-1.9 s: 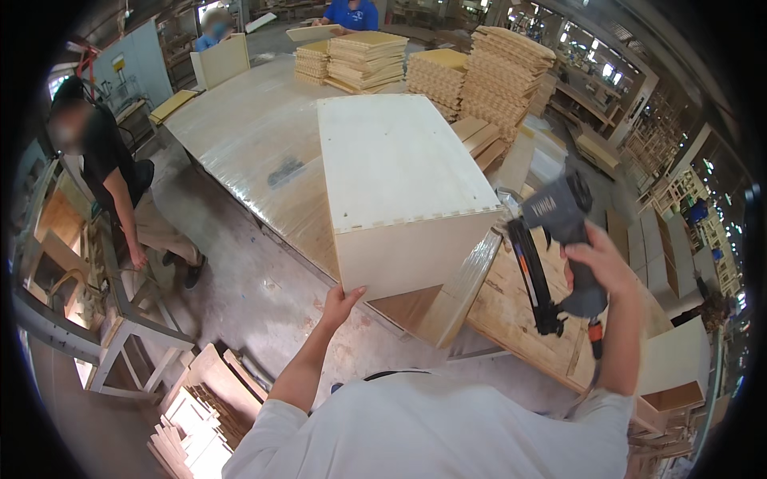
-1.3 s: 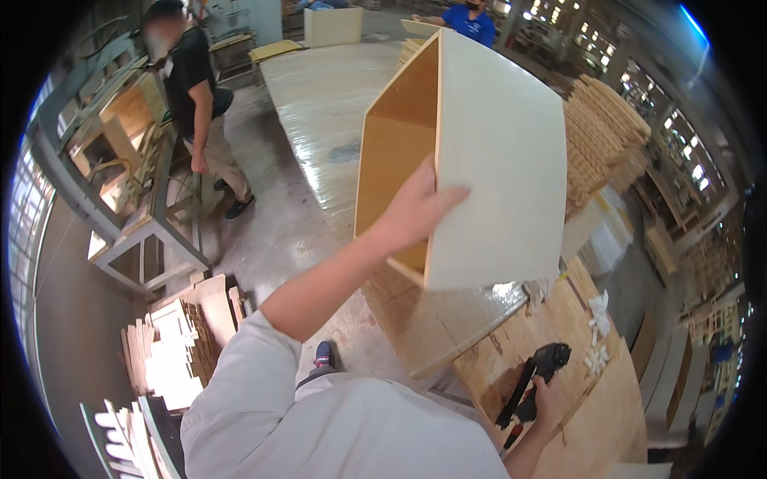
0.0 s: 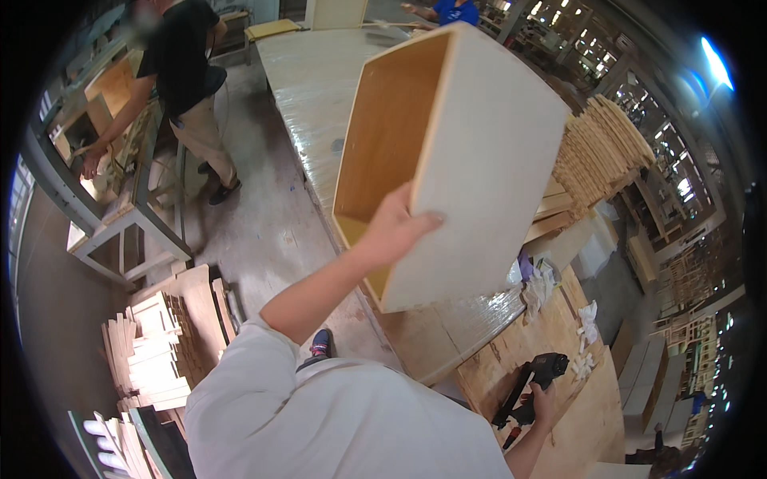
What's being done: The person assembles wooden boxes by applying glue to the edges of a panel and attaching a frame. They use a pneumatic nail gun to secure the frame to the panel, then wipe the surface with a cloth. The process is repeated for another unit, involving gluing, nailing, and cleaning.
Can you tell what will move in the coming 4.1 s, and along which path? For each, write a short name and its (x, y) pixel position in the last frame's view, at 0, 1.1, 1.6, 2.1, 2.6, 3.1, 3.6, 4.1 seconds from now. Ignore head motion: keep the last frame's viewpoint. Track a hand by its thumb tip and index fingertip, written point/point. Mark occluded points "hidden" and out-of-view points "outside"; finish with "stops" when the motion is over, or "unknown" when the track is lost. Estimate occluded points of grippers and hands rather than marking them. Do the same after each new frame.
wooden drawer box: (449, 168) (449, 233) (444, 234) (437, 228) (431, 230) (410, 219) (402, 219) (441, 228)
gray pneumatic nail gun: (533, 389) (595, 341) (589, 339) (564, 334) (551, 331) (482, 313) (473, 308) (544, 397)
left hand: (440, 218)/(440, 191) (393, 180)/(405, 187) (399, 180)/(409, 184) (397, 177)/(408, 184) (401, 180)/(412, 185) (406, 183)/(417, 184) (406, 183)/(419, 185) (365, 189)/(387, 190)
right hand: (534, 383)/(541, 379) (606, 338)/(600, 328) (598, 338)/(595, 328) (576, 343)/(569, 324) (561, 341)/(557, 327) (493, 350)/(497, 323) (481, 346)/(488, 324) (543, 403)/(551, 385)

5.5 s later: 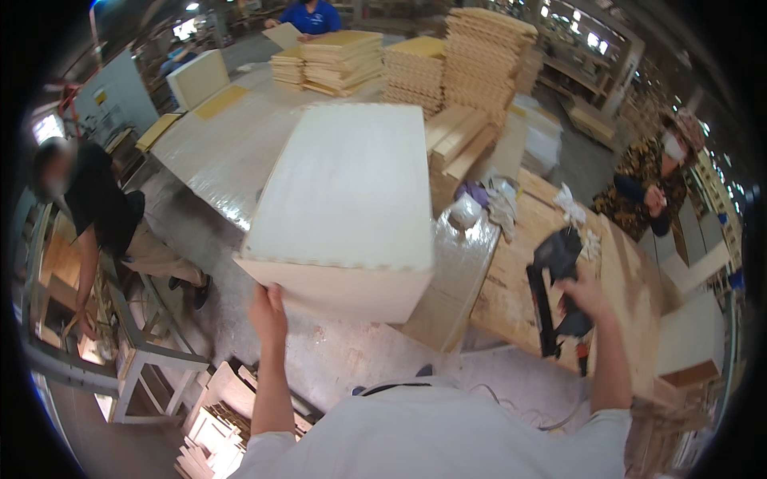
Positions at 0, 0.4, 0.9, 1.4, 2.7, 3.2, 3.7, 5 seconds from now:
wooden drawer box: (348, 210) (385, 216) (383, 217) (377, 217) (348, 214) (387, 216) (377, 215) (339, 212)
gray pneumatic nail gun: (560, 287) (579, 241) (564, 247) (525, 258) (369, 322) (578, 282) (551, 298) (549, 299)
left hand: (278, 282)/(269, 279) (362, 333)/(351, 321) (363, 334)/(352, 322) (364, 332)/(354, 313) (373, 329)/(350, 330) (350, 330)/(345, 326) (295, 260)/(296, 264) (217, 247)/(219, 261)
right hand: (559, 285)/(561, 271) (598, 217)/(588, 208) (577, 224)/(575, 221) (556, 254)/(548, 240) (454, 318)/(455, 286) (594, 272)/(588, 265) (540, 305)/(555, 287) (430, 206)/(413, 216)

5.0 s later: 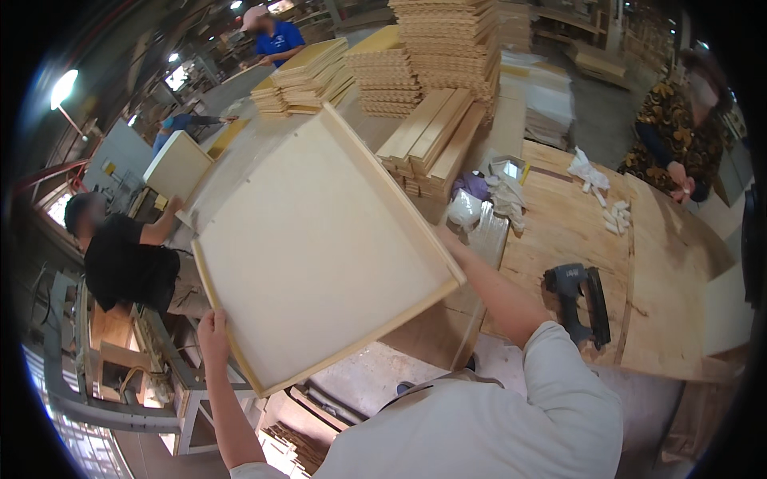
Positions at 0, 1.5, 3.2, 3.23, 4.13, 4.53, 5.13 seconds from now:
wooden drawer box: (321, 251) (352, 265) (364, 265) (363, 263) (359, 265) (355, 265) (353, 261)
white plastic glue bag: (465, 211) (390, 268) (432, 222) (436, 219) (510, 199) (491, 213) (489, 204)
left hand: (220, 309)/(226, 318) (275, 321)/(279, 310) (269, 324)/(272, 311) (269, 324)/(272, 312) (264, 324)/(269, 318) (252, 324)/(253, 317) (252, 340)/(252, 335)
right hand: (420, 218)/(409, 230) (446, 207)/(416, 206) (439, 206)/(454, 185) (442, 203)/(457, 182) (529, 173)/(518, 170) (502, 212)/(482, 202) (428, 174)/(454, 156)

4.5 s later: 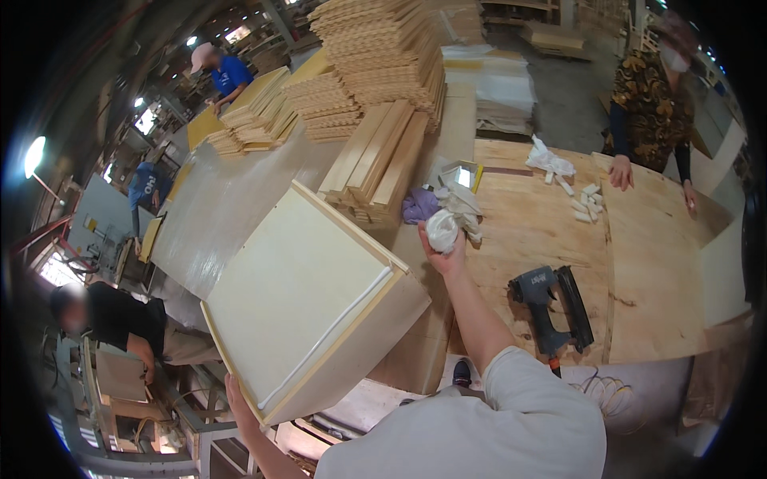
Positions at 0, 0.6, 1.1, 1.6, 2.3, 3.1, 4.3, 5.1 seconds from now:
wooden strip: (400, 162) (402, 157) (431, 154) (331, 171) (267, 255) (318, 358) (300, 333) (307, 354)
left hand: (229, 371)/(233, 363) (233, 385)/(235, 379) (217, 361)/(206, 348) (313, 276)/(317, 232) (254, 301)/(250, 253) (287, 343)/(300, 318) (304, 344)/(293, 323) (318, 363)/(305, 342)
right hand: (460, 223)/(437, 216) (377, 198)/(403, 173) (437, 215)/(434, 195) (405, 271)/(393, 254) (357, 318)/(356, 299) (361, 365)/(343, 356) (351, 294)/(335, 285) (364, 310)/(345, 300)

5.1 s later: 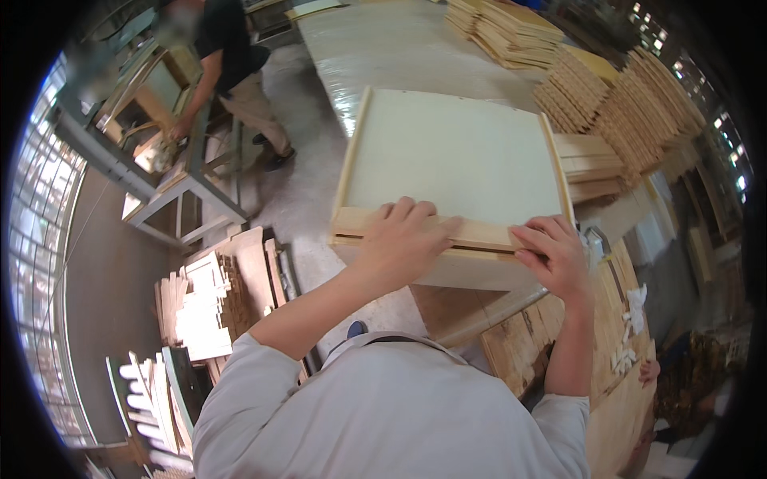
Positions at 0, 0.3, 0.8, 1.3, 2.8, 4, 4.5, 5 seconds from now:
wooden drawer box: (449, 186) (449, 186) (449, 186) (447, 185) (454, 183) (457, 180) (463, 199) (465, 199)
gray pneumatic nail gun: (542, 365) (542, 365) (542, 365) (542, 365) (575, 382) (528, 345) (582, 398) (551, 364)
wooden strip: (449, 231) (454, 238) (394, 222) (394, 214) (406, 220) (407, 224) (476, 244) (470, 244)
left hand: (444, 245)/(457, 220) (432, 263)/(455, 233) (334, 211)/(350, 189) (444, 274)/(464, 250) (431, 262)/(445, 243) (432, 265)/(444, 247) (529, 268)/(543, 252) (501, 262)/(528, 257)
right hand: (523, 254)/(522, 232) (516, 267)/(516, 237) (406, 263)/(413, 230) (516, 333)/(538, 323) (512, 377)/(507, 371) (476, 350)/(471, 335) (515, 374)/(511, 374) (498, 340)/(502, 337)

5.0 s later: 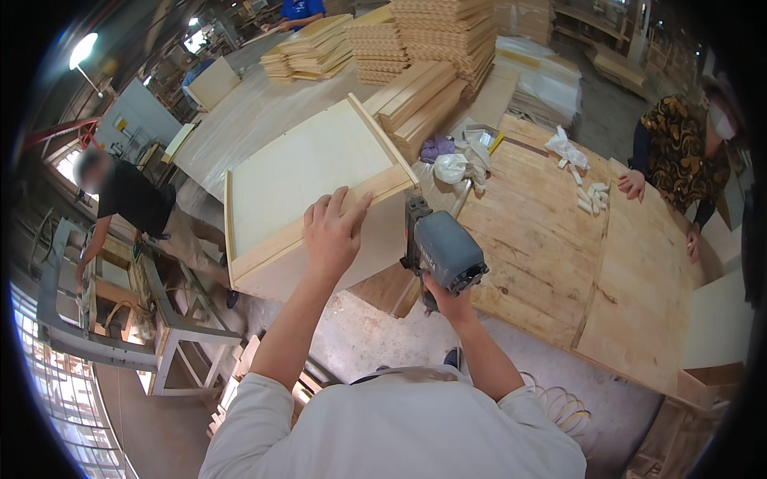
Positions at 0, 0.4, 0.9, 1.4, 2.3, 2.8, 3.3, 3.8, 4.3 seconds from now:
wooden drawer box: (318, 198) (316, 203) (309, 203) (308, 208) (305, 209) (301, 212) (298, 213) (307, 207) (286, 224)
gray pneumatic nail gun: (437, 251) (444, 247) (395, 270) (396, 272) (348, 295) (362, 306) (333, 316) (360, 331) (384, 358)
wooden strip: (318, 223) (315, 224) (316, 223) (316, 223) (312, 221) (320, 219) (322, 220) (332, 211) (339, 198)
left hand: (357, 216)/(369, 196) (361, 214)/(370, 194) (315, 238)/(318, 220) (318, 237)/(322, 219) (282, 260)/(281, 243) (280, 280)/(276, 250) (273, 286)/(269, 258) (256, 251)/(249, 226) (308, 277)/(285, 264)
right hand: (425, 274)/(428, 269) (429, 269)/(431, 270) (386, 293)/(387, 293) (385, 292)/(387, 290) (337, 315)/(342, 302) (348, 325)/(352, 322) (325, 336)/(323, 323) (345, 354)/(351, 335) (363, 363)/(369, 345)

